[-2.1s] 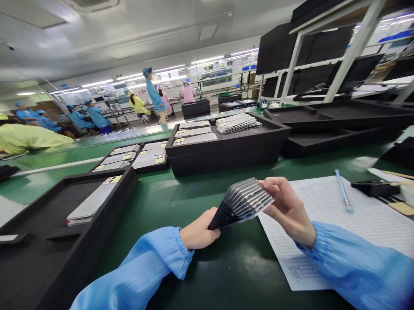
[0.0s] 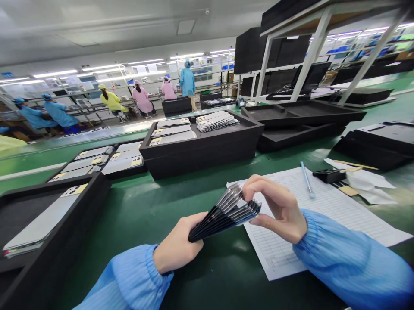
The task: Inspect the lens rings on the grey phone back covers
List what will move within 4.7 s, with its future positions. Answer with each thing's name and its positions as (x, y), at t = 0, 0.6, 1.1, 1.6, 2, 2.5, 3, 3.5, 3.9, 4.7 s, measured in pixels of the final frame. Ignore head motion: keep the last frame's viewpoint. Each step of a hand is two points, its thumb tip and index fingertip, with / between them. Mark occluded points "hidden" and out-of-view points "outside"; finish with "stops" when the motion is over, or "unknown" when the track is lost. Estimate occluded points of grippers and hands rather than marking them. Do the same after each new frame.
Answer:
stack of grey phone back covers: (226, 214) (221, 208) (221, 207) (221, 212) (217, 226) (215, 227) (192, 212) (187, 207) (178, 203) (178, 202)
single phone back cover with blue film: hidden hidden hidden hidden (276, 154) (250, 246) (220, 229) (215, 221) (203, 212) (202, 212)
left hand: (194, 245)/(219, 231) (195, 243)/(212, 232) (195, 245)/(213, 233) (199, 255)/(220, 239) (206, 265)/(231, 251) (229, 247)/(234, 233) (214, 229)/(211, 210) (208, 221)/(204, 206) (200, 212)/(198, 200) (200, 213)/(198, 200)
right hand: (251, 216)/(248, 204) (246, 207)/(240, 196) (247, 206)/(242, 192) (257, 198)/(251, 187) (320, 143)/(318, 150) (250, 204)/(257, 196) (222, 202)/(224, 189) (222, 211)/(220, 210) (219, 235)/(209, 229) (220, 236)/(213, 231)

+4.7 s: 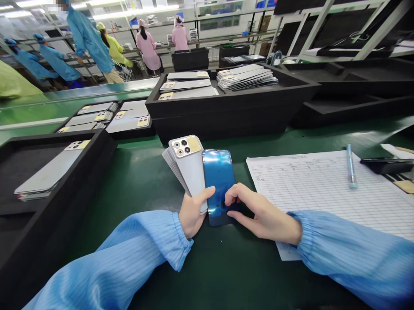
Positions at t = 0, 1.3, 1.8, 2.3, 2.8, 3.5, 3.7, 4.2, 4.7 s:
stack of grey phone back covers: (189, 171) (188, 171) (189, 173) (198, 176) (229, 195) (239, 193) (242, 195) (233, 190) (255, 212)
single phone back cover with blue film: (219, 186) (219, 184) (226, 180) (325, 146) stops
left hand: (215, 185)/(212, 172) (216, 187)/(210, 170) (209, 180)/(208, 172) (217, 187)/(219, 181) (243, 227)/(251, 211) (249, 229)/(250, 219) (244, 221)/(247, 220) (233, 228)/(242, 219) (272, 281)/(269, 237)
right hand: (235, 211)/(228, 207) (231, 202)/(236, 197) (246, 189)/(241, 176) (289, 201)/(283, 194) (234, 198)/(224, 183) (253, 194)/(247, 152) (260, 197)/(258, 148) (252, 197)/(237, 163) (254, 205)/(243, 177)

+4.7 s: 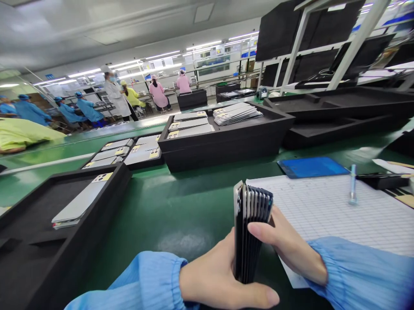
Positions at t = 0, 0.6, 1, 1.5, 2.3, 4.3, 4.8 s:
stack of grey phone back covers: (250, 231) (236, 241) (235, 242) (234, 243) (234, 242) (229, 221) (238, 238)
left hand: (272, 299)/(268, 257) (258, 290)/(265, 262) (255, 283)/(263, 258) (255, 281)/(264, 260) (254, 275)/(264, 262) (236, 232)/(243, 212) (235, 228)/(235, 224)
right hand: (246, 223)/(239, 199) (236, 221)/(234, 207) (240, 218)/(233, 207) (238, 215)/(230, 205) (237, 214)/(227, 202) (235, 230)/(223, 213) (236, 229)/(223, 212)

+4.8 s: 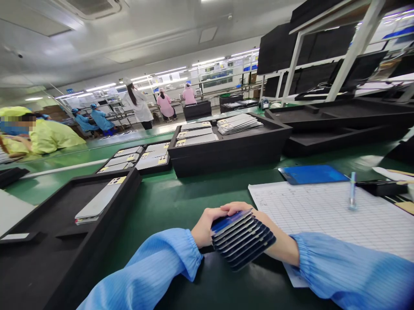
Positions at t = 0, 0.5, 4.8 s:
stack of grey phone back covers: (241, 238) (240, 238) (231, 227)

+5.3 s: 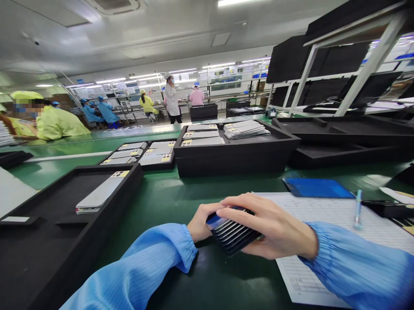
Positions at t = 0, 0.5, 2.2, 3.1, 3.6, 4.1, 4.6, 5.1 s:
stack of grey phone back covers: (232, 232) (235, 237) (233, 239) (233, 238) (228, 248) (216, 243) (231, 219) (235, 223)
right hand: (237, 236)/(219, 213) (238, 246)/(226, 227) (234, 245)/(225, 231) (234, 246)/(225, 231) (230, 239)/(219, 228) (229, 239)/(217, 237) (259, 232)/(250, 232) (240, 245)/(235, 210)

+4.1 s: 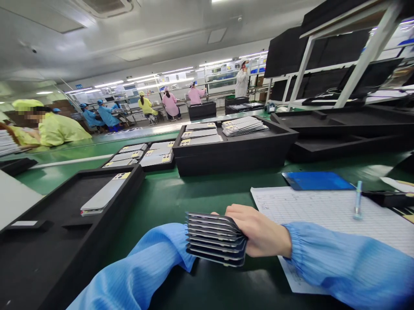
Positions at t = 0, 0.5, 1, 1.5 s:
stack of grey phone back covers: (216, 239) (230, 214) (234, 219) (234, 220)
right hand: (229, 234)/(217, 232) (258, 226)/(249, 227) (239, 240)/(234, 206) (247, 256)/(232, 205)

